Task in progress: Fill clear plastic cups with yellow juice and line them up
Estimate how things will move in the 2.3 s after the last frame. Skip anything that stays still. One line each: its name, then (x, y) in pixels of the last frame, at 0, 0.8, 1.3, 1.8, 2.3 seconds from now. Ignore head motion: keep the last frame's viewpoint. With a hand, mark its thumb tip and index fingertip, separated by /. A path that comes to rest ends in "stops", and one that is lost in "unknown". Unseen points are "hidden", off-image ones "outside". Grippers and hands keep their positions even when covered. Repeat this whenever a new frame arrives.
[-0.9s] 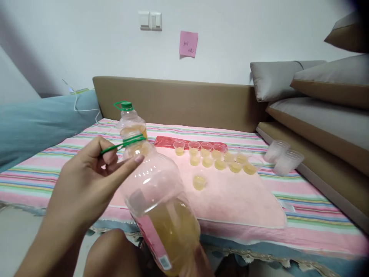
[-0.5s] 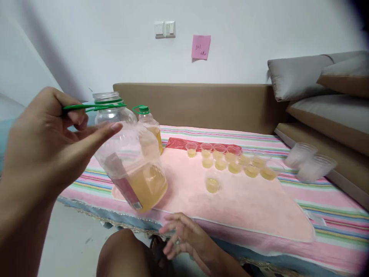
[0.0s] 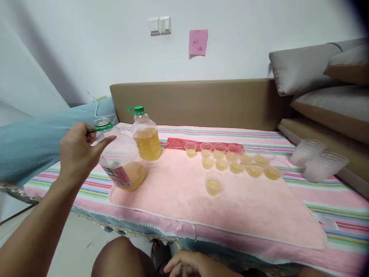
left hand: (115, 138)/(93, 139) (149, 138)/(145, 146) (168, 147)/(166, 145) (175, 149)/(175, 148) (173, 147)/(172, 147)
right hand: outside/(163, 274) (228, 176)/(232, 173) (214, 190)/(223, 172) (213, 187)/(220, 174) (214, 184)/(218, 172)

